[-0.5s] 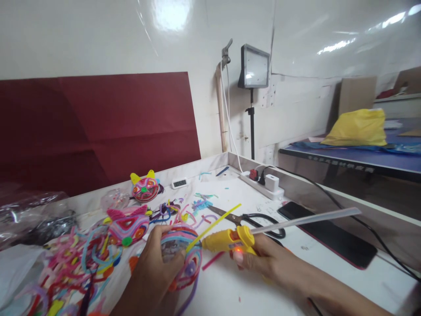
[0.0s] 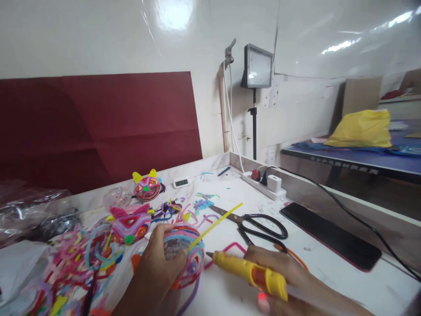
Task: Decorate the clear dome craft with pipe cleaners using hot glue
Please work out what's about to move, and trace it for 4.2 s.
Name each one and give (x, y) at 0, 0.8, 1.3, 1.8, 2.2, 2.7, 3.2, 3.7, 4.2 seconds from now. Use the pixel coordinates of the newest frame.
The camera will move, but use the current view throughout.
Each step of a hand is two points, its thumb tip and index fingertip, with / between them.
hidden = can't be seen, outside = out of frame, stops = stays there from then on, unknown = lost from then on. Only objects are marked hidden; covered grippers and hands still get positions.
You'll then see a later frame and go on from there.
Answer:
yellow hot glue gun: (251, 273) (225, 299) stops
yellow pipe cleaner: (216, 224) (204, 235) (198, 245) (197, 246) (196, 247) (197, 250) (250, 230) (249, 230) (248, 233)
left hand: (182, 245)/(176, 229) (180, 248)/(177, 228) (182, 247)/(177, 229) (181, 248)/(176, 229) (181, 248)/(176, 229) (180, 257)/(179, 233) (182, 259)/(179, 234) (185, 255)/(180, 236) (180, 251)/(178, 233)
right hand: (255, 304)/(242, 276) (212, 240)/(208, 240) (210, 240)/(212, 246) (205, 245)/(212, 245) (205, 244)/(211, 244) (207, 245)/(212, 247) (208, 243)/(212, 247) (209, 245)/(211, 249) (206, 248)/(205, 252)

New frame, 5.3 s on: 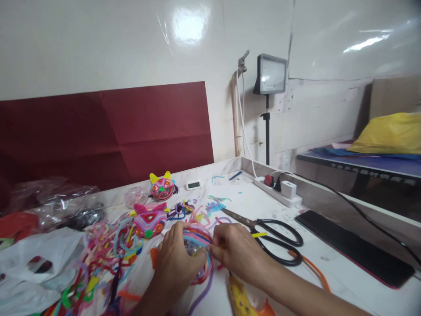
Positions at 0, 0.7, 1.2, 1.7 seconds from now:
yellow pipe cleaner: (258, 235) (230, 249) (243, 249) (238, 244)

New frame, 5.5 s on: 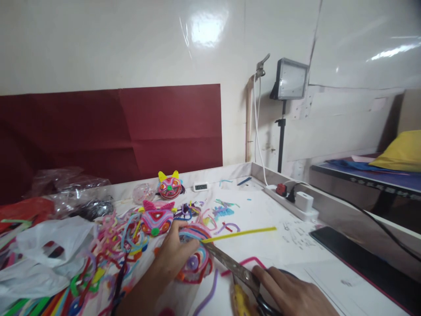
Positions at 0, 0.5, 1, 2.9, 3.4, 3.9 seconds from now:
clear dome craft wrapped in pipe cleaners: (193, 254) (194, 254) (194, 253) (187, 253) stops
yellow hot glue gun: (241, 302) (241, 302) (241, 302) (241, 302) (247, 283) (253, 261)
black-handled scissors: hidden (248, 277) (269, 271) (280, 263) stops
yellow pipe cleaner: (239, 233) (222, 267) stops
left hand: (195, 238)/(190, 227) (194, 238)/(190, 227) (195, 238)/(190, 227) (184, 238)/(185, 222) (178, 239)/(181, 223) (179, 243)/(182, 223)

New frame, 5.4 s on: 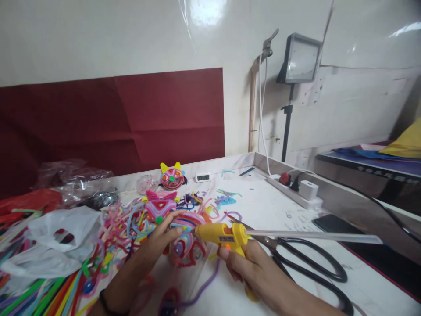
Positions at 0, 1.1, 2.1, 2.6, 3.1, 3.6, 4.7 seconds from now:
yellow hot glue gun: (225, 236) (253, 279) (238, 287) stops
left hand: (182, 227)/(185, 212) (182, 228)/(183, 211) (186, 233)/(189, 214) (186, 234)/(190, 216) (185, 237)/(192, 217) unknown
right hand: (217, 244)/(234, 274) (250, 299)/(244, 279) (197, 231)/(198, 229) (194, 233)/(195, 232) (196, 234)/(195, 233) (194, 235)/(194, 235) (206, 241)/(201, 226)

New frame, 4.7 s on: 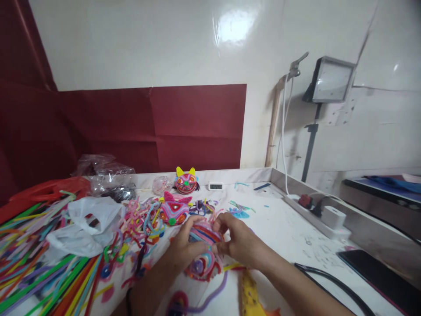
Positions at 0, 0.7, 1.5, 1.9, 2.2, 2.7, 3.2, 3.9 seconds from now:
left hand: (204, 246)/(204, 221) (209, 244)/(200, 223) (210, 279)/(204, 221) (212, 276)/(206, 225) (210, 254)/(207, 224) (201, 229)/(203, 227) (203, 231)/(202, 228) (205, 232)/(203, 225)

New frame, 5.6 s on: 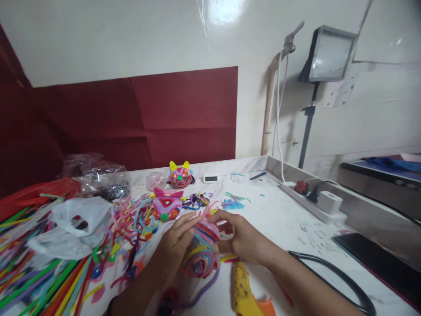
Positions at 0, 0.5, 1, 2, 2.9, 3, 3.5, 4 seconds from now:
left hand: (191, 230)/(204, 217) (192, 228)/(206, 222) (196, 230)/(206, 221) (197, 229)/(209, 220) (197, 231)/(211, 225) (197, 230)/(210, 222) (198, 229)/(209, 220) (197, 228)/(207, 219)

